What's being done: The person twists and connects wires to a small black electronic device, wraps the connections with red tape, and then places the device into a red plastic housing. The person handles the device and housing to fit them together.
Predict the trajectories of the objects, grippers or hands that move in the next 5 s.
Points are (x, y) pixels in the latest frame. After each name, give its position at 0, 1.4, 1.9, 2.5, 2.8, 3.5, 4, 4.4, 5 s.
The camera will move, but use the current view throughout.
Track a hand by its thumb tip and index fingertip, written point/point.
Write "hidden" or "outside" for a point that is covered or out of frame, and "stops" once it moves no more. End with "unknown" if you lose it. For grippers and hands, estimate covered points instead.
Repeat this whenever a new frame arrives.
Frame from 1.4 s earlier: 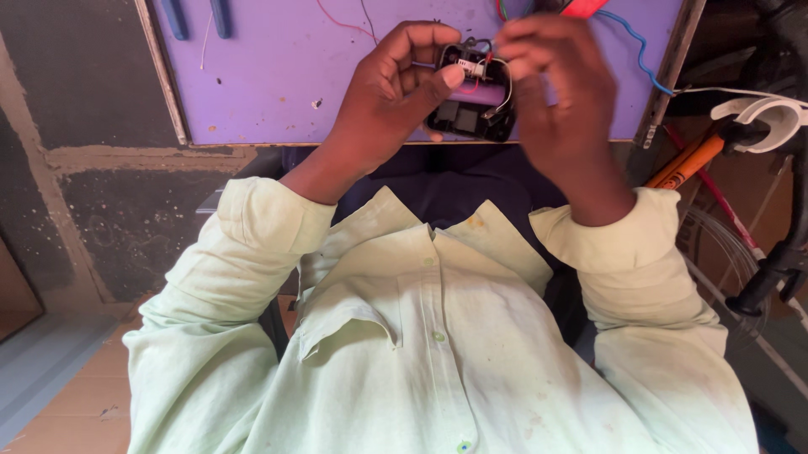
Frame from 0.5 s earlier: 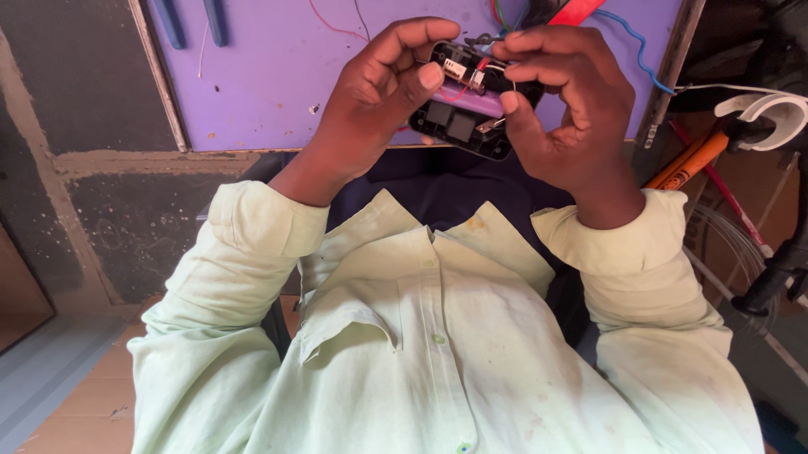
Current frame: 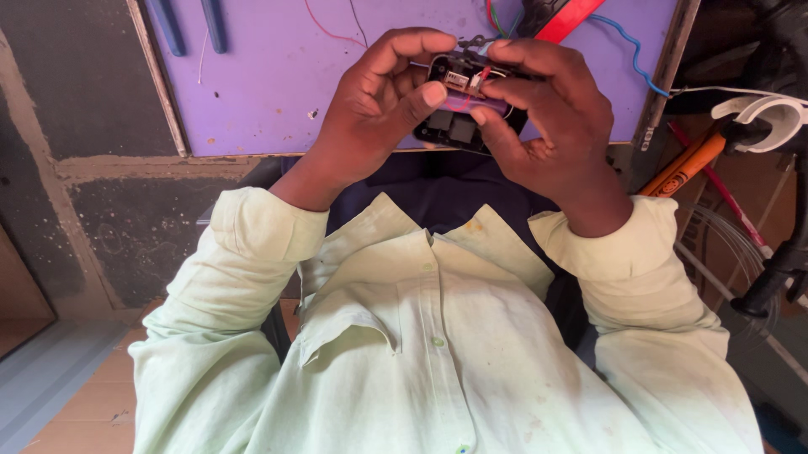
black plastic case with purple battery: (472, 103) (467, 95) (470, 92) (466, 93) (469, 89) (466, 80) (471, 81) (466, 63) (469, 67)
small red circuit board: (462, 82) (455, 80) (461, 79) (463, 82) (465, 84) (459, 70) (449, 72) (440, 80) (445, 88)
left hand: (438, 91)/(445, 48) (434, 91)/(432, 54) (443, 93)/(434, 47) (434, 83)/(437, 29) (432, 87)/(452, 53) (428, 74)/(438, 58) (425, 93)/(426, 30) (408, 94)/(430, 57) (416, 98)/(432, 34)
right hand: (472, 107)/(491, 83) (463, 109)/(492, 78) (478, 91)/(497, 85) (488, 91)/(499, 96) (492, 94)/(496, 95) (472, 87)/(502, 64) (474, 92)/(486, 69) (462, 111)/(467, 117) (451, 119)/(468, 110)

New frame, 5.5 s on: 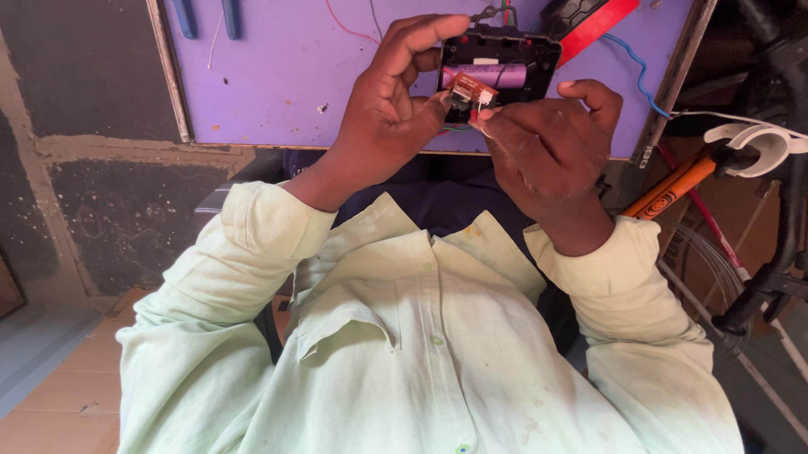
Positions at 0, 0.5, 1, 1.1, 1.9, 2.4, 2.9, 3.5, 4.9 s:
black plastic case with purple battery: (496, 78) (499, 77) (500, 77) (500, 78) (500, 87) (500, 91) (500, 92) (491, 104) (488, 107)
small red circuit board: (472, 92) (475, 98) (474, 101) (474, 102) (475, 98) (479, 99) (476, 100) (488, 91) (487, 83)
left hand: (445, 106)/(457, 35) (443, 109)/(463, 52) (442, 111)/(461, 63) (445, 110)/(461, 55) (454, 115)/(466, 53) (451, 118)/(470, 53) stops
right hand: (492, 116)/(489, 125) (485, 120)/(493, 125) (487, 118)/(492, 129) (482, 116)/(492, 131) (482, 125)/(496, 107) (482, 118)/(483, 117) (480, 123)/(479, 127) (492, 112)/(514, 92) (496, 101)/(494, 88)

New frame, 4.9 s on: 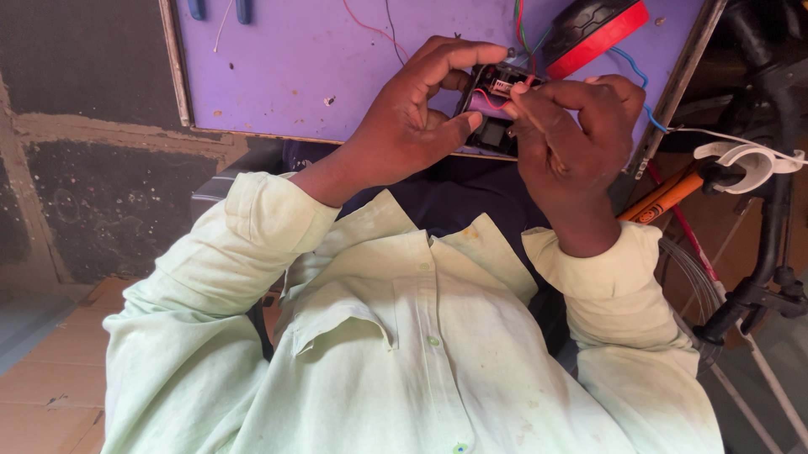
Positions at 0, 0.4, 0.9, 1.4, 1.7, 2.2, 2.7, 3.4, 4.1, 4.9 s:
black plastic case with purple battery: (508, 110) (507, 111) (503, 114) (506, 109) (517, 113) (520, 114) (520, 118) (511, 129) (503, 135) (492, 136)
small red circuit board: (508, 86) (501, 89) (492, 97) (501, 96) (507, 102) (503, 118) (507, 125) (501, 117) (496, 119) (484, 122)
left hand: (473, 122)/(498, 56) (486, 115)/(494, 60) (477, 105)/(480, 71) (479, 103)/(485, 65) (483, 112)/(488, 77) (475, 119)/(486, 94) (484, 130)/(493, 100) (485, 132)/(488, 99) (484, 127)/(490, 93) (476, 116)/(471, 103)
right hand: (514, 105)/(516, 91) (514, 104)/(513, 103) (501, 109)/(503, 106) (488, 119)/(538, 86) (492, 117)/(555, 73) (498, 141)/(544, 99) (500, 133)/(549, 104) (508, 124)/(536, 107) (513, 117)/(534, 108) (499, 124)/(522, 107)

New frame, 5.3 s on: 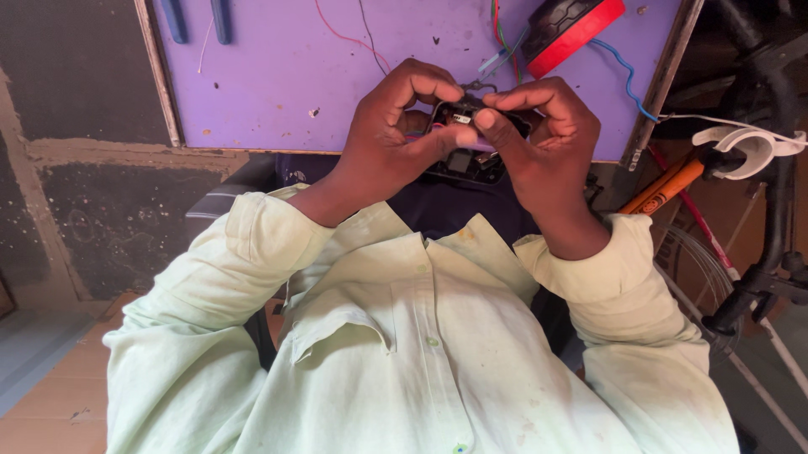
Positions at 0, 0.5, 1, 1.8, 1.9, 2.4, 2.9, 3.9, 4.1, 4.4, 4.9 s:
black plastic case with purple battery: (472, 136) (465, 135) (456, 103) (465, 88) (461, 88) (460, 92) (461, 87) (455, 90) (456, 94) stops
small red circuit board: (463, 117) (463, 112) (448, 76) (453, 76) (449, 73) (449, 75) (452, 69) (444, 67) (445, 71) stops
left hand: (459, 126)/(450, 100) (456, 115)/(444, 92) (440, 82)/(425, 57) (457, 89)/(432, 65) (452, 86)/(426, 62) (448, 85)/(424, 61) (449, 84)/(426, 59) (440, 79)/(416, 55) (443, 83)/(418, 56) (445, 87)/(422, 57) (445, 86)/(425, 54)
right hand: (483, 115)/(505, 105) (498, 96)/(500, 90) (461, 136)/(496, 100) (488, 108)/(502, 98) (497, 100)/(512, 90) (464, 108)/(502, 81) (478, 108)/(504, 93) (517, 93)/(545, 80) (525, 92)/(545, 79) (528, 98)/(537, 105) (502, 113)/(494, 121)

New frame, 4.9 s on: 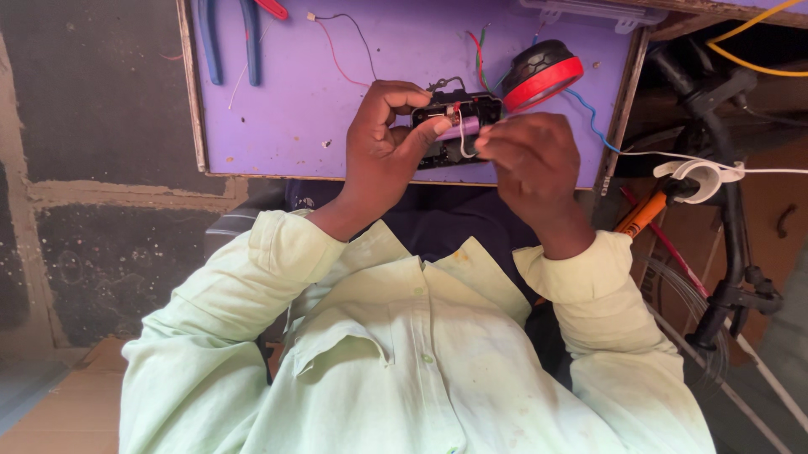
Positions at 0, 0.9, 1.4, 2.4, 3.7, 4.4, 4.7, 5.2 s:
black plastic case with purple battery: (456, 129) (456, 136) (455, 138) (457, 139) (460, 150) (445, 120) stops
small red circuit board: (447, 112) hidden hidden (452, 120) (456, 130) (444, 111) (438, 103) (428, 97)
left hand: (443, 121)/(426, 96) (431, 136)/(461, 125) (448, 133)/(454, 119) (446, 124)/(449, 113) (453, 135)/(453, 127) (438, 115)/(438, 103) (431, 110)/(429, 100) (422, 103)/(422, 95)
right hand: (490, 142)/(484, 147) (493, 125)/(495, 114) (488, 128)/(495, 112) (472, 150)/(477, 122) (481, 138)/(500, 118) (439, 149)/(461, 136) (466, 143)/(469, 129) (514, 121)/(510, 108)

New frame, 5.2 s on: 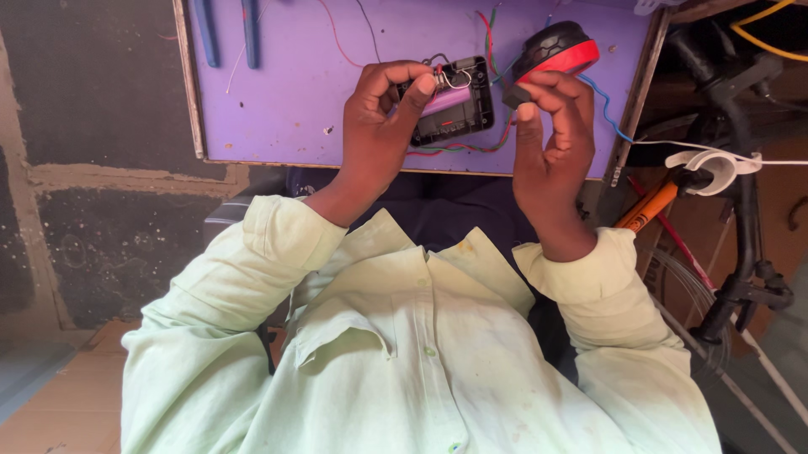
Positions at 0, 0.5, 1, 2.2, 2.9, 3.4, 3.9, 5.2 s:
black plastic case with purple battery: (447, 102) (449, 102) (454, 107) (446, 106) (448, 105) (446, 102) (443, 103) (434, 87)
small red circuit board: (433, 79) (429, 84) (441, 88) (429, 86) (436, 88) hidden hidden (416, 70)
round red and black housing: (555, 54) (555, 54) (555, 54) (555, 54) (555, 54) (555, 54) (555, 54) (606, 63)
small dark foam block: (515, 95) (509, 92) (513, 101) (487, 113) (459, 117) (461, 114) (449, 119) hidden
left hand: (427, 86)/(427, 77) (405, 71)/(429, 74) (433, 92)/(443, 84) (436, 94)/(432, 77) (441, 99)/(439, 84) (440, 97)/(436, 85) (438, 98)/(434, 87) (391, 68)/(397, 51)
right hand: (523, 105)/(519, 92) (516, 103)/(520, 83) (519, 108)/(527, 91) (489, 126)/(502, 117) (454, 132)/(474, 120) (456, 119)/(467, 107) (457, 115)/(466, 108) (643, 84)/(623, 36)

